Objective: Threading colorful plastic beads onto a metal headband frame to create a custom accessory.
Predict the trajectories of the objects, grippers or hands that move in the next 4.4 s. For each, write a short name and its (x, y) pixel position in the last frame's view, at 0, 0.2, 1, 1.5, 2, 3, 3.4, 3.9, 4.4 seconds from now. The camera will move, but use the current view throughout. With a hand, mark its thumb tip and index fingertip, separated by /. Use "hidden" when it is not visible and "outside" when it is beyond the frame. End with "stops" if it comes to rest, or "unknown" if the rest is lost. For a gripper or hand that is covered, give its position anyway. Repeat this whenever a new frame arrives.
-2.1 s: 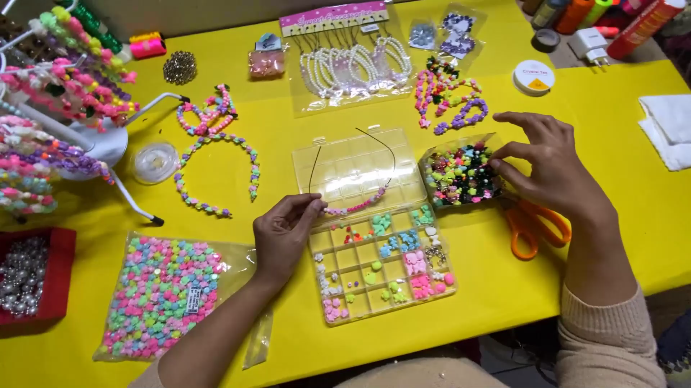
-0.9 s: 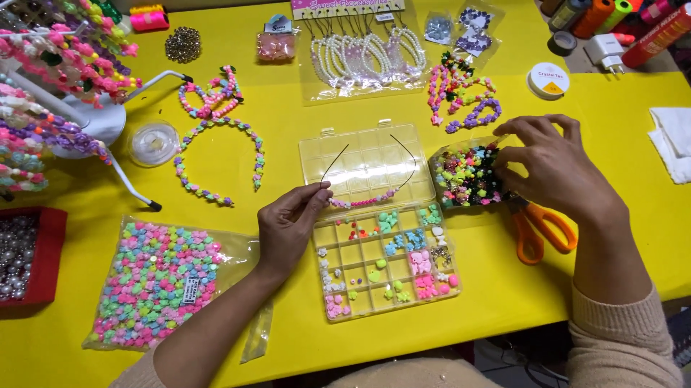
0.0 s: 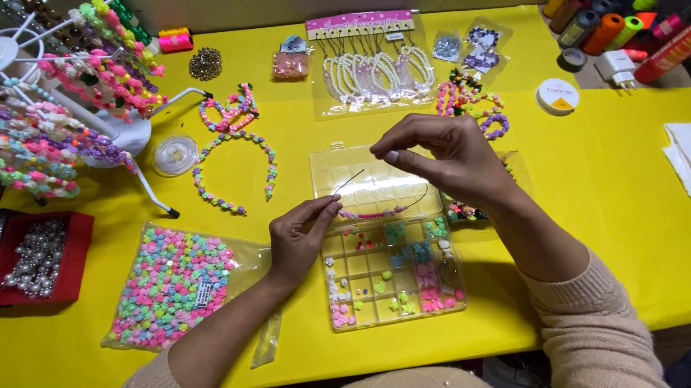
small pink bead: (375, 154) (371, 158) (365, 172) (352, 180) (333, 199) hidden hidden hidden hidden
right hand: (386, 157)/(371, 148) (381, 162)/(369, 150) (370, 174)/(361, 163) (365, 182)/(354, 183) (365, 181)/(349, 186) (445, 199)/(441, 197) (484, 179)/(472, 177) (490, 204)/(468, 199) (490, 196)/(473, 200)

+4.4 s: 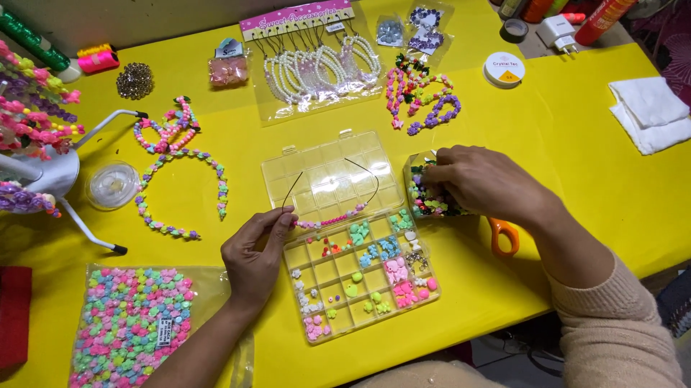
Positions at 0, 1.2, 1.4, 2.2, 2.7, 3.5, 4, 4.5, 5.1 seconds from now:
right hand: (447, 183)/(432, 189) (382, 225)/(383, 221) (382, 223)/(388, 221) (452, 181)/(453, 190) (456, 180)/(466, 187) (441, 182)/(452, 182) (444, 176)/(454, 180) (448, 182)/(442, 180) (441, 175)/(447, 172)

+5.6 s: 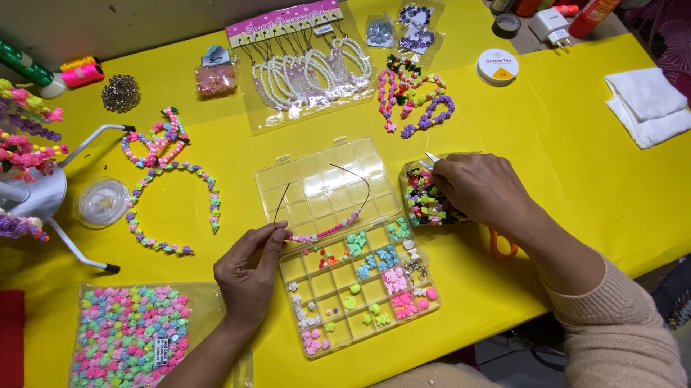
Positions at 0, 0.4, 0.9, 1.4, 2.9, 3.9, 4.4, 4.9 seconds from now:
right hand: (437, 179)/(453, 183) (440, 183)/(432, 176) (436, 180)/(436, 180) (435, 173)/(434, 181) (459, 186)/(439, 186) (443, 203)/(421, 209) (453, 201)/(439, 203) (456, 195)/(429, 194)

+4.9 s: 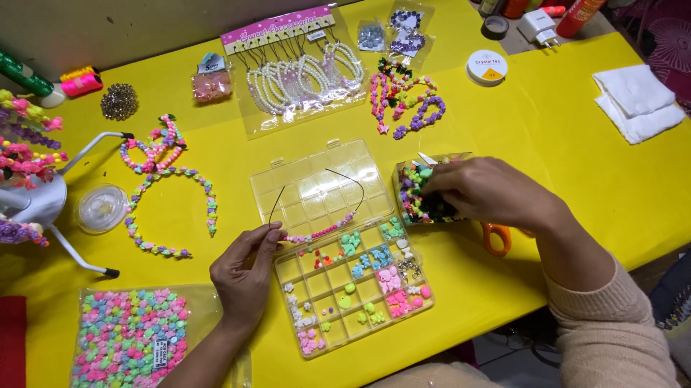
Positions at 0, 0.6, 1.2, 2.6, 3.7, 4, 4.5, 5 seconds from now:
right hand: (448, 193)/(422, 193) (473, 197)/(469, 212) (453, 186)/(459, 202) (372, 179)/(366, 178) (334, 167)/(321, 163) (336, 170)/(323, 169) (339, 172)/(326, 170) (341, 174)/(328, 174)

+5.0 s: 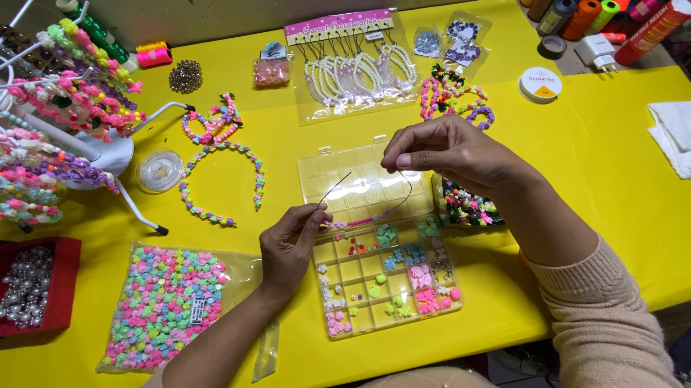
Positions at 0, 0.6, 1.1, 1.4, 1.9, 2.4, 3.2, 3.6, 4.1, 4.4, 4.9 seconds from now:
thin metal headband with pink and purple beads: (360, 222) (360, 221) (360, 221) (361, 221) (367, 202) (360, 155) (350, 175) (352, 183) (350, 172) (350, 168) (339, 172)
left hand: (316, 216)/(325, 205) (316, 216)/(325, 205) (315, 211)/(321, 203) (315, 210)/(322, 205) (317, 196)/(317, 190) (325, 212)/(327, 201) (314, 224)/(312, 200) (317, 227)/(317, 207) (328, 228)/(331, 218) (336, 231)/(336, 217) (339, 235)/(340, 226)
right hand: (400, 162)/(387, 161) (397, 167)/(381, 159) (400, 187)/(395, 186) (399, 188)/(394, 190) (408, 150)/(398, 152) (407, 182)/(401, 179) (401, 217)/(393, 192) (399, 218)/(392, 196) (404, 212)/(392, 188) (482, 184)/(483, 180) (483, 203)/(483, 198)

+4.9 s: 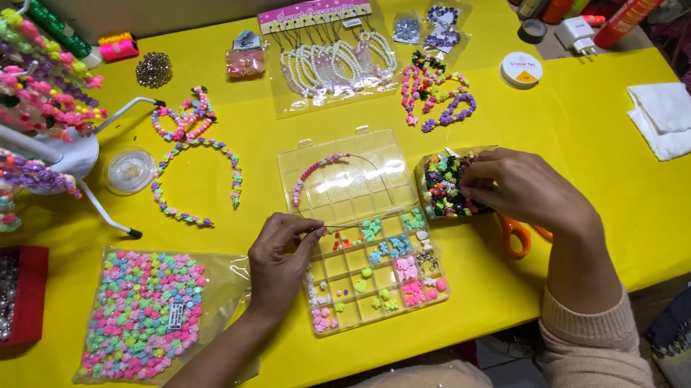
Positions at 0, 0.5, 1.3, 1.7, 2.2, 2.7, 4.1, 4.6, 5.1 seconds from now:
right hand: (466, 193)/(467, 188) (466, 181)/(466, 176) (385, 223)/(376, 212) (382, 224)/(378, 216) (382, 228)/(377, 217) (409, 207)/(406, 193) (391, 226)/(384, 212) (386, 226)/(380, 215) (385, 228)/(377, 218)

